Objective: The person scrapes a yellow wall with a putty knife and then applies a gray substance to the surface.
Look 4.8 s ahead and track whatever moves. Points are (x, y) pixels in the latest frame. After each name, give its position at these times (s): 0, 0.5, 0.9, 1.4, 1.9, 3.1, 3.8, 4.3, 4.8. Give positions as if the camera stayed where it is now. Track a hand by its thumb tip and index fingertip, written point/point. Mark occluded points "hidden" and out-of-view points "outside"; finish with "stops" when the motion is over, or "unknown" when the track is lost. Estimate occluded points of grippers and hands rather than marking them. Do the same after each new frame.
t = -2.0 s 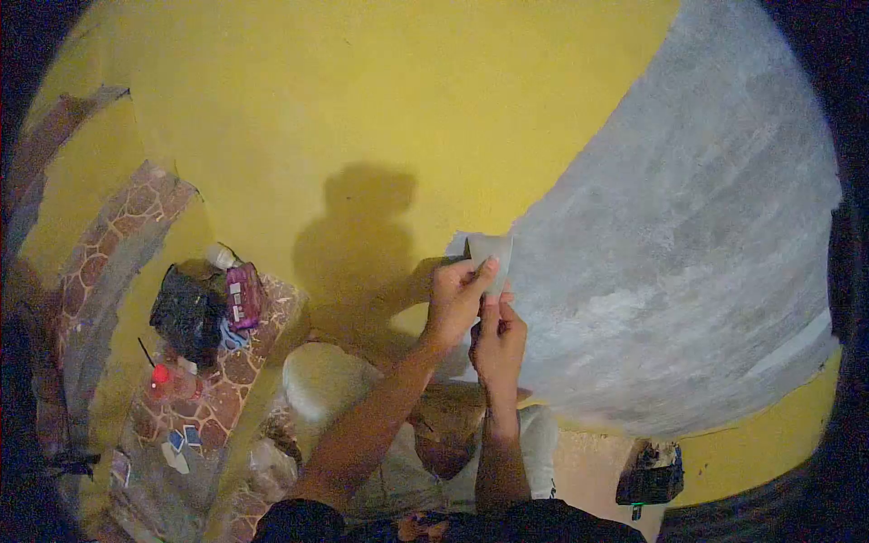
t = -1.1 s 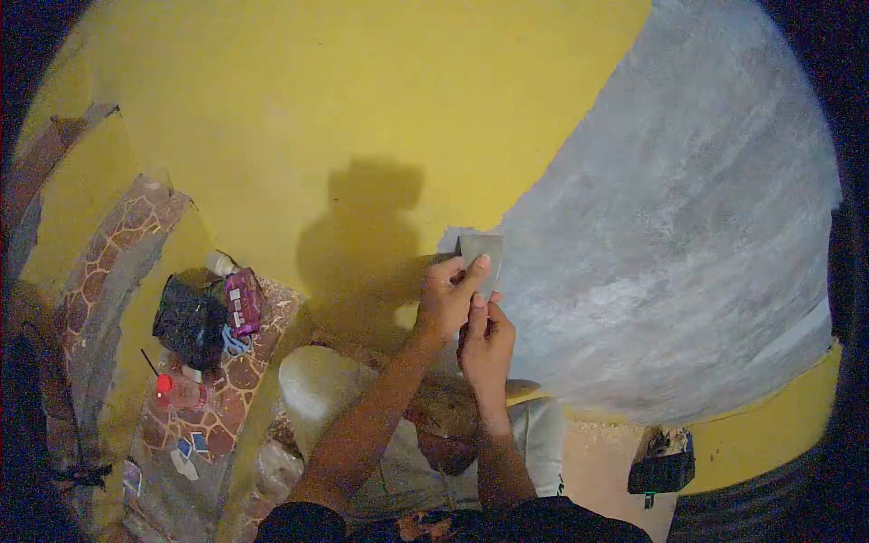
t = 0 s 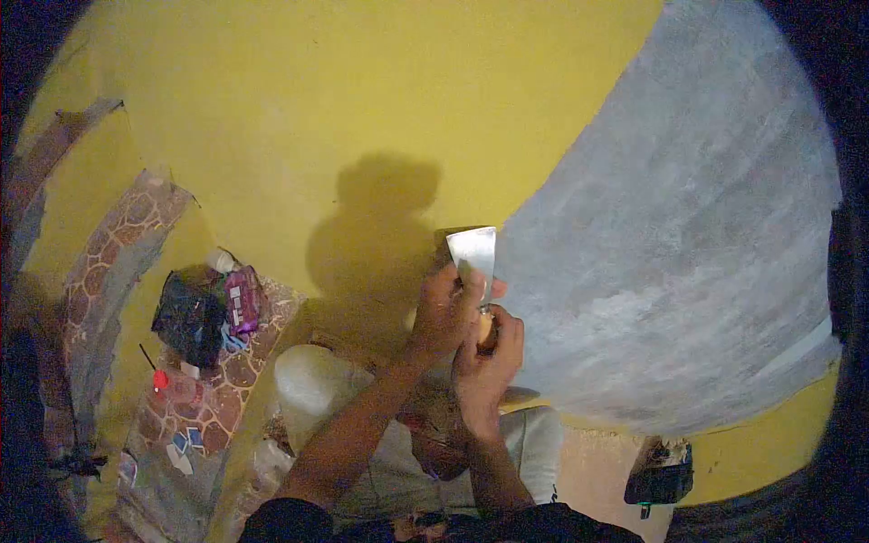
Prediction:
putty knife with wooden handle: (479, 282) (478, 292) (478, 288) (475, 302) (474, 304) (475, 302) (480, 285) (487, 295) (491, 269)
left hand: (481, 268)/(490, 272) (486, 275)/(490, 291) (483, 268)/(490, 288) (480, 266)/(487, 294) (482, 267)/(488, 293) (482, 267)/(489, 283) (488, 262)/(487, 280) (490, 267)/(496, 286) (492, 236)/(504, 265)
right hand: (482, 315)/(492, 309) (476, 318)/(471, 322) (481, 310)/(475, 324) (706, 412)/(660, 448) (724, 450)/(662, 497) (548, 307)/(546, 303) (480, 306)/(464, 318) (489, 316)/(478, 327) (502, 290)/(495, 303)

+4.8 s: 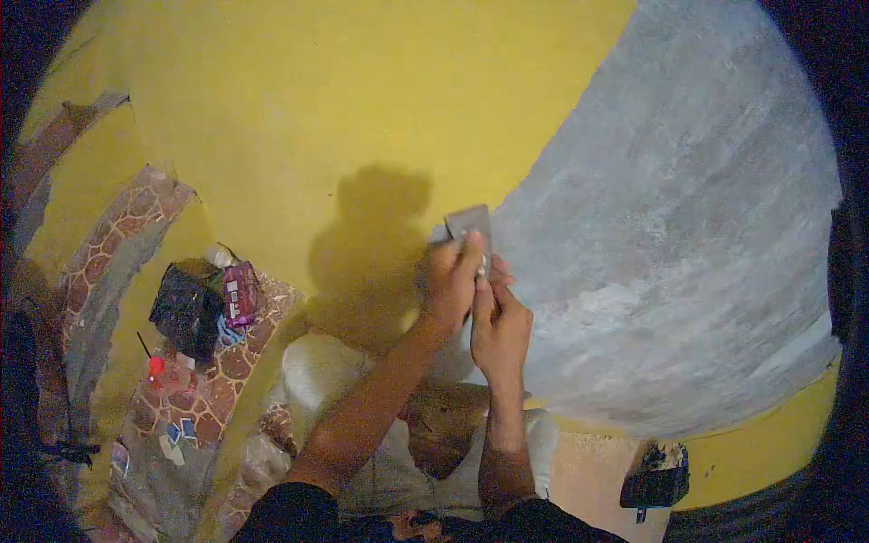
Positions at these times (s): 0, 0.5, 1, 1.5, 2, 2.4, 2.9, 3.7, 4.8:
putty knife with wooden handle: (477, 259) (475, 284) (474, 280) (459, 270) (477, 276) (439, 256) (453, 273) (471, 258) (472, 262)
left hand: (477, 227)/(490, 256) (476, 261)/(487, 283) (479, 252)/(486, 282) (456, 240)/(458, 265) (477, 248)/(487, 279) (439, 227)/(440, 259) (457, 249)/(462, 280) (480, 232)/(473, 259) (468, 239)/(472, 267)
right hand: (488, 279)/(481, 293) (478, 305)/(474, 306) (478, 301)/(475, 303) (460, 292)/(469, 279) (480, 297)/(477, 295) (430, 270)/(434, 262) (445, 300)/(442, 299) (460, 283)/(454, 270) (473, 285)/(470, 280)

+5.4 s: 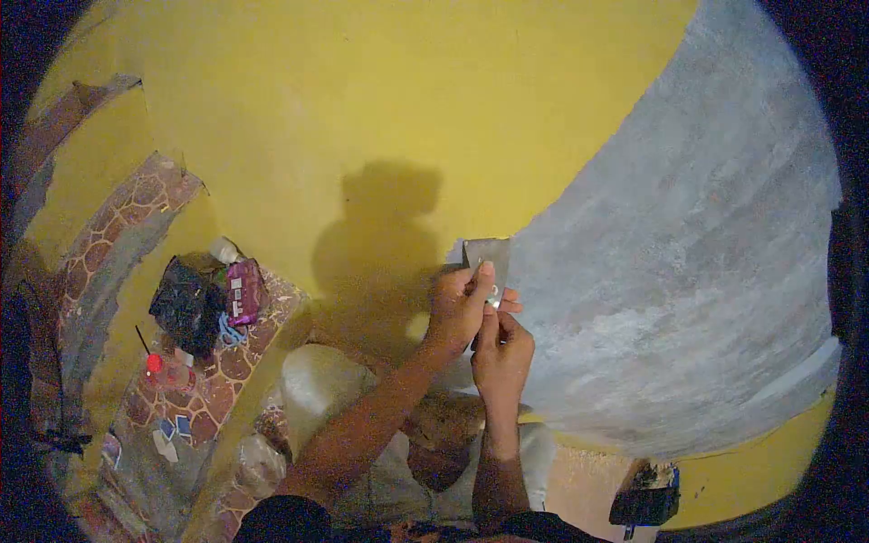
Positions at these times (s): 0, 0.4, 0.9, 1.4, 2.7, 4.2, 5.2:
putty knife with wooden handle: (489, 289) (452, 259) (520, 288) (464, 222) (465, 280) (486, 231) (468, 286)
left hand: (490, 262)/(500, 288) (443, 241)/(461, 258) (514, 263)/(533, 292) (451, 196)/(481, 215) (474, 258)/(469, 289) (495, 206)/(493, 236) (476, 266)/(473, 298)
right hand: (488, 308)/(481, 318) (456, 280)/(459, 288) (526, 309)/(520, 333) (472, 240)/(477, 256) (460, 296)/(447, 289) (476, 256)/(455, 261) (461, 311)/(443, 313)

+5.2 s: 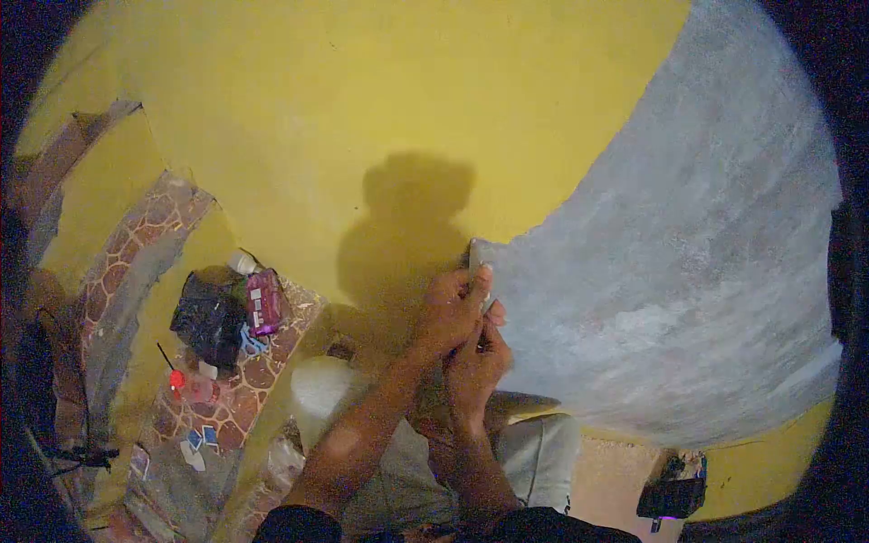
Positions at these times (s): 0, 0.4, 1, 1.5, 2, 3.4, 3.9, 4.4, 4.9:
putty knife with wooden handle: (483, 289) (504, 236) (475, 293) (515, 241) (517, 273) (484, 298) (486, 298) (505, 241) (485, 301)
left hand: (490, 269)/(490, 301) (505, 210)/(493, 250) (486, 269)/(478, 289) (508, 217)/(510, 247) (469, 248)/(483, 263) (484, 282)/(490, 300) (493, 275)/(490, 310) (510, 219)/(495, 256) (488, 269)/(490, 304)
right hand: (476, 316)/(459, 318) (500, 266)/(466, 271) (466, 309)/(446, 303) (516, 259)/(495, 277) (526, 294)/(497, 314) (482, 327)/(475, 315) (464, 322)/(462, 315) (492, 265)/(483, 258) (474, 321)/(462, 318)

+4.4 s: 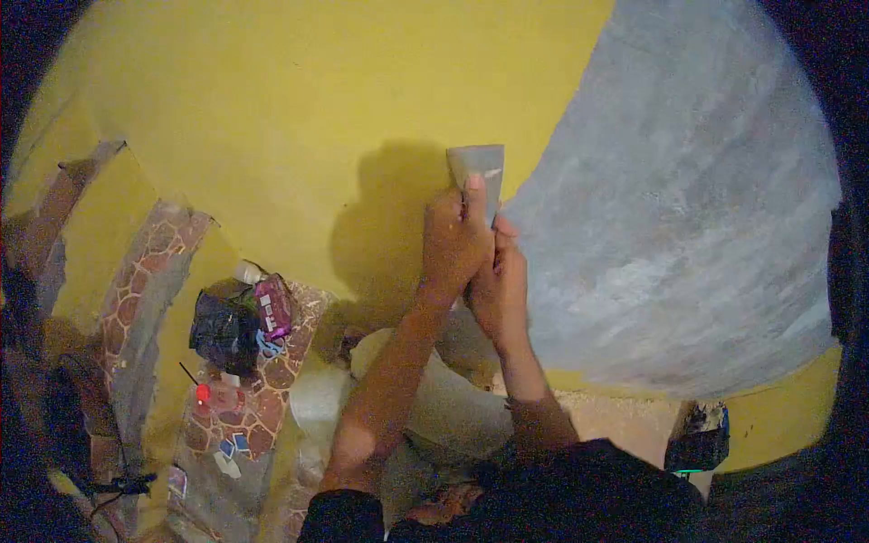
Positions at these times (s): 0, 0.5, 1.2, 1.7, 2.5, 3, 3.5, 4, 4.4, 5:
putty knife with wooden handle: (481, 214) (474, 272) (470, 259) (471, 272) (475, 221) (472, 260) (484, 273) (494, 277) (500, 275) (486, 279)
left hand: (482, 194)/(475, 230) (471, 243)/(479, 274) (473, 234)/(473, 256) (473, 250)/(476, 284) (480, 201)/(470, 237) (467, 236)/(472, 254) (480, 248)/(487, 270) (506, 245)/(491, 269) (510, 253)/(493, 276) (491, 266)/(486, 273)
right hand: (472, 238)/(464, 233) (467, 292)/(457, 292) (458, 283)/(444, 285) (461, 295)/(454, 290) (453, 257)/(454, 243) (475, 278)/(455, 286) (481, 298)/(469, 294) (488, 311)/(482, 299) (507, 298)/(502, 279) (490, 297)/(475, 290)

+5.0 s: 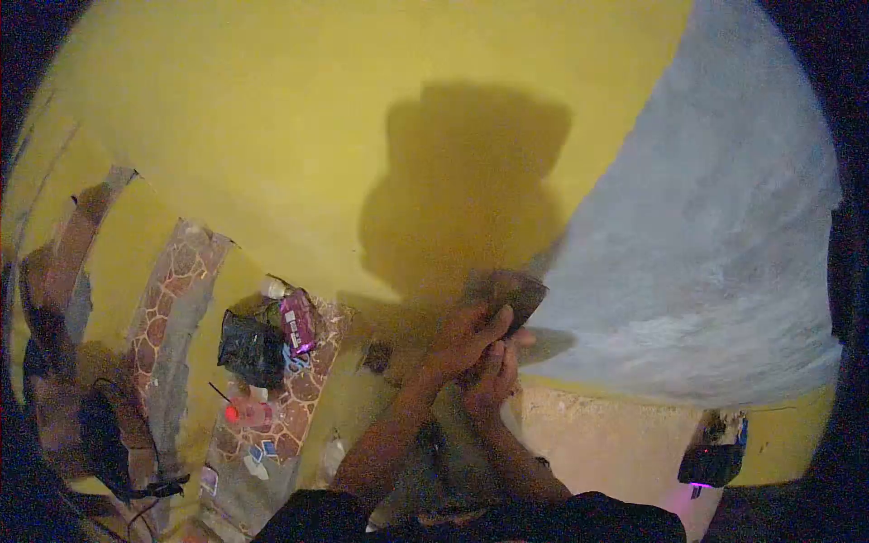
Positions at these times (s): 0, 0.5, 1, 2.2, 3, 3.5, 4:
putty knife with wooden handle: (501, 326) (503, 329) (494, 325) (495, 326) (492, 304) (496, 318) (497, 319)
left hand: (505, 317)/(502, 316) (508, 310)/(513, 315) (496, 308)/(508, 314) (491, 314)/(504, 321) (487, 287)/(498, 305) (492, 302)/(500, 327) (491, 304)/(495, 329)
right hand: (502, 347)/(489, 334) (500, 354)/(497, 337) (495, 347)/(483, 339) (494, 345)/(485, 339) (494, 323)/(476, 324) (496, 336)/(485, 332) (492, 338)/(480, 340)

